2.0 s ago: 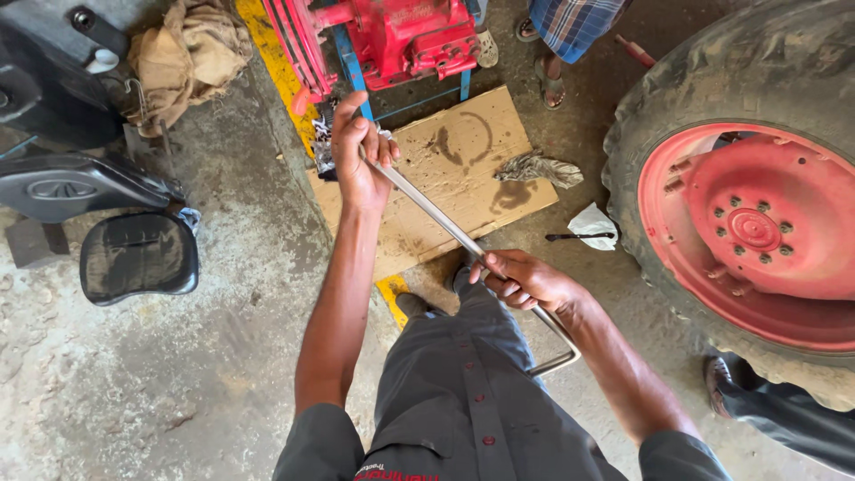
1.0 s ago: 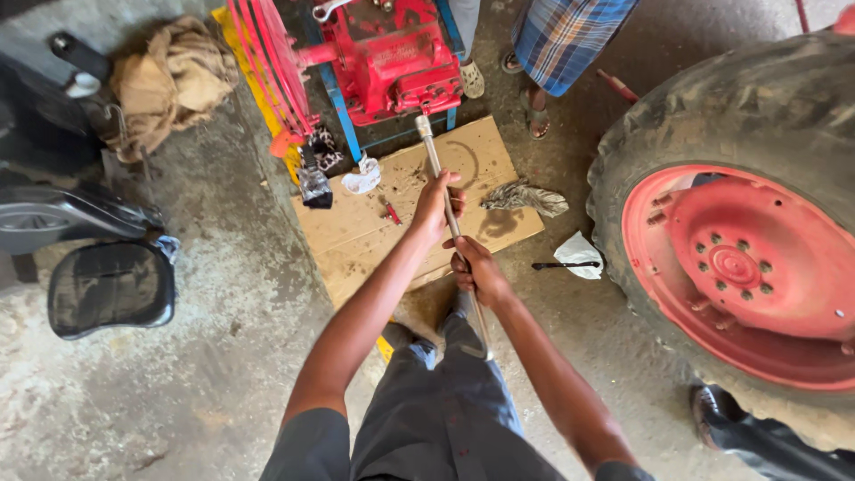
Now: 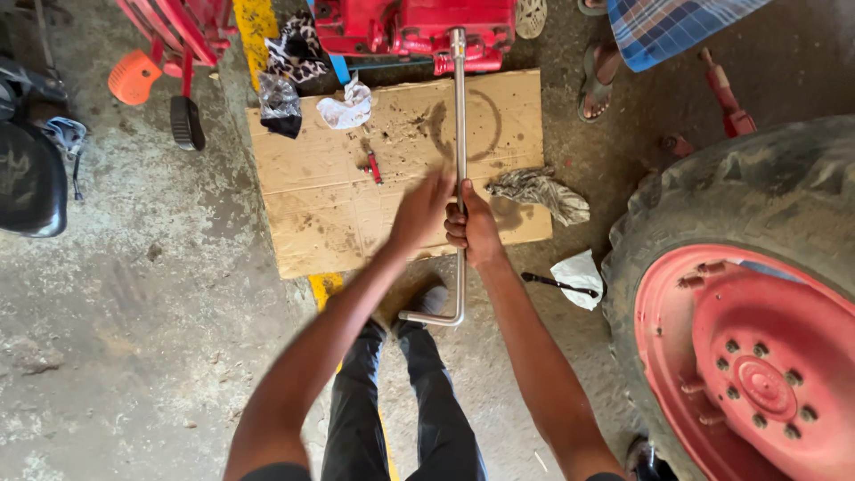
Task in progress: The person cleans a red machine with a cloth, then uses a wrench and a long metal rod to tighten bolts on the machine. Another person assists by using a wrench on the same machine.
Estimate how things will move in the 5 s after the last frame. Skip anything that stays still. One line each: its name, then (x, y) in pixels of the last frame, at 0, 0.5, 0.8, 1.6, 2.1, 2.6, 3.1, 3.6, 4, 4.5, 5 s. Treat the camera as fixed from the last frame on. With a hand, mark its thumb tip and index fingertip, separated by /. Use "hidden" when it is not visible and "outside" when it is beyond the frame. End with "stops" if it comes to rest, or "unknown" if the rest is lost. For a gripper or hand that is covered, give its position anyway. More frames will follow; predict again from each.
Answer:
long L-shaped steel rod: (461, 190) (457, 197) (441, 190) (463, 180) (456, 182) (446, 191) (425, 196) (425, 195) (423, 190) (422, 183) (427, 182)
small chrome socket: (458, 41) (457, 41) (457, 41) (458, 41) (459, 40) (432, 50) (410, 47) (414, 45) (422, 44) (415, 39) (415, 38)
left hand: (448, 184)/(442, 167) (470, 329)/(452, 330) (460, 320)/(440, 323) (472, 296)/(463, 302) (448, 69)/(444, 81) (433, 46)/(436, 56) (415, 60)/(415, 52) (424, 110)/(423, 89) (426, 130)/(424, 107) (412, 185)/(413, 196) (419, 277)/(419, 300)
right hand: (467, 174)/(446, 195) (461, 193)/(444, 221) (448, 183)/(431, 211) (465, 179)/(448, 206) (461, 161)/(442, 193) (448, 179)/(434, 210) (427, 166)/(410, 201) (426, 164)/(409, 200) (422, 165)/(404, 197) (424, 162)/(410, 195) (424, 170)/(411, 194)

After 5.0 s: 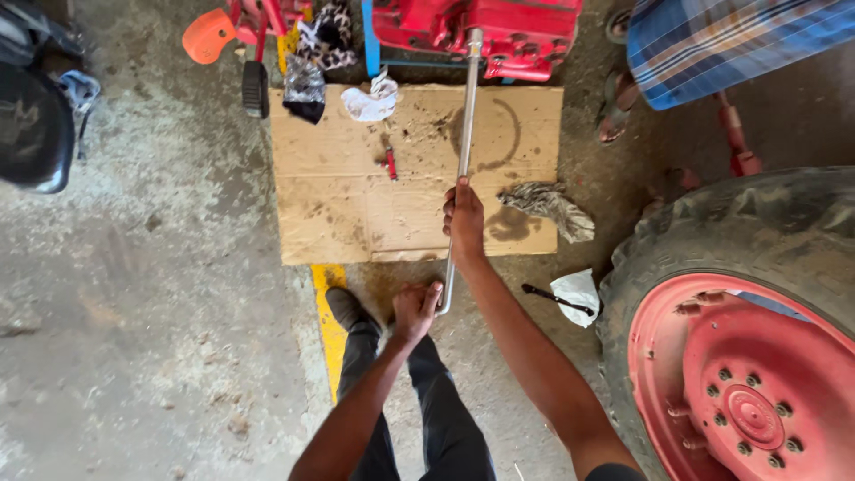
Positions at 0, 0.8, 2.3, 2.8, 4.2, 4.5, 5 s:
long L-shaped steel rod: (462, 184) (451, 186) (467, 199) (478, 196) (457, 198) (452, 197) (428, 226)
small chrome socket: (476, 41) (475, 39) hidden hidden (479, 47) (474, 48) (400, 166)
left hand: (442, 278)/(438, 302) (440, 259)/(446, 276) (492, 235)/(493, 252) (503, 238)/(505, 253) (492, 63)/(481, 71) (478, 41)/(471, 65) (390, 157)/(410, 163)
right hand: (464, 173)/(447, 195) (488, 230)/(474, 222) (432, 320)/(430, 310) (483, 306)/(439, 287) (450, 210)/(426, 225) (438, 204)/(427, 226) (399, 238)/(416, 255)

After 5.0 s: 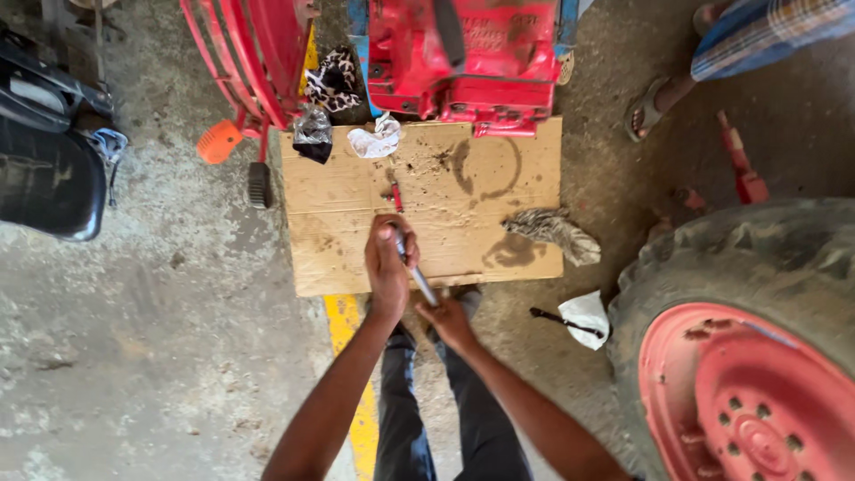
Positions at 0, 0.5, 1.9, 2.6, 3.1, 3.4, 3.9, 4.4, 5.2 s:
long L-shaped steel rod: (422, 283) (437, 280) (450, 223) (452, 220) (508, 203) (508, 203) hidden hidden hidden
small chrome socket: (393, 232) hidden hidden hidden hidden hidden hidden hidden outside
white cloth: (375, 139) (375, 139) (375, 139) (428, 160) (577, 286) (716, 271) outside outside outside
left hand: (382, 226)/(402, 228) (246, 258)/(259, 258) (382, 224)/(371, 211) (425, 195)/(434, 179) (548, 267)/(565, 244) (670, 245)/(681, 234) outside outside outside
right hand: (398, 289)/(415, 303) (432, 294)/(446, 288) (437, 250)/(425, 239) (440, 206)/(439, 203) (599, 291)/(582, 281) (728, 276)/(716, 267) outside outside outside

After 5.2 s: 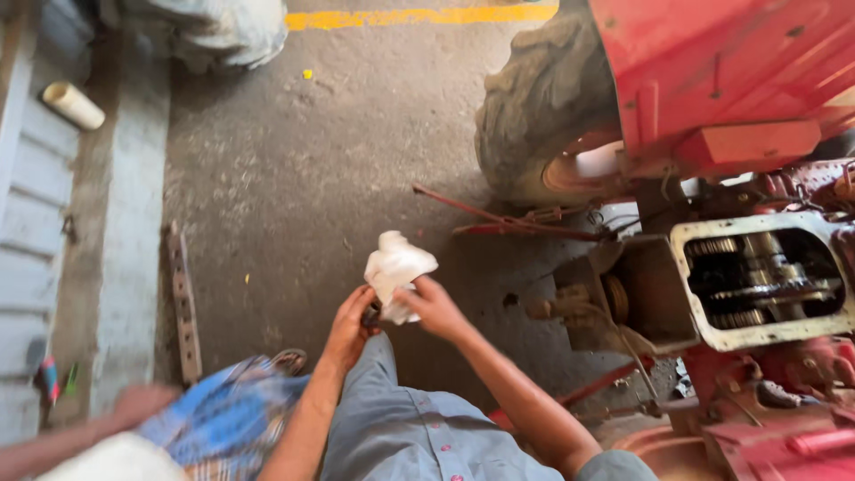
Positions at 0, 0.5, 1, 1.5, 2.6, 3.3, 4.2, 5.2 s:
white cloth: (397, 271) (401, 73) outside outside outside outside outside outside
left hand: (371, 292)/(381, 287) (357, 106)/(359, 103) outside outside outside outside outside outside
right hand: (400, 290)/(398, 268) (421, 68)/(411, 78) outside outside outside outside outside outside

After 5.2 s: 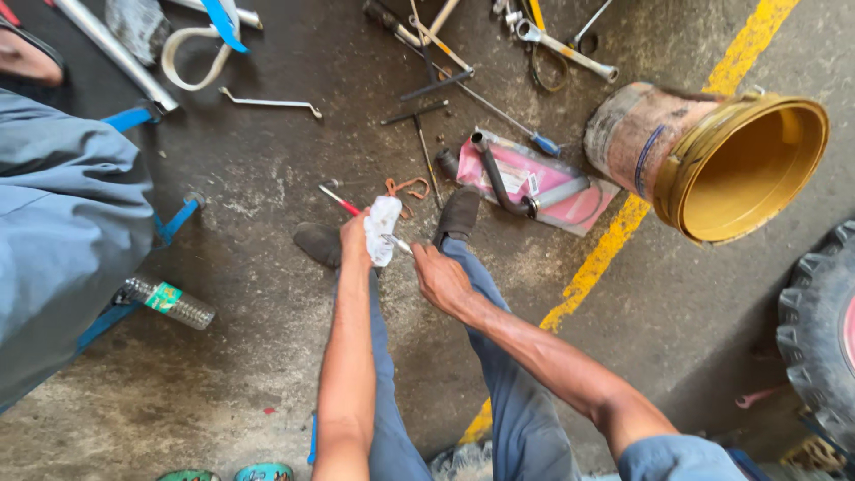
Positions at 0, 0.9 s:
white cloth: (382, 228) (325, 207)
L-shaped wrench with red label: (355, 212) (285, 192)
left hand: (371, 196)/(380, 196) (309, 182)/(317, 186)
right hand: (418, 265)/(414, 251) (493, 241)/(486, 247)

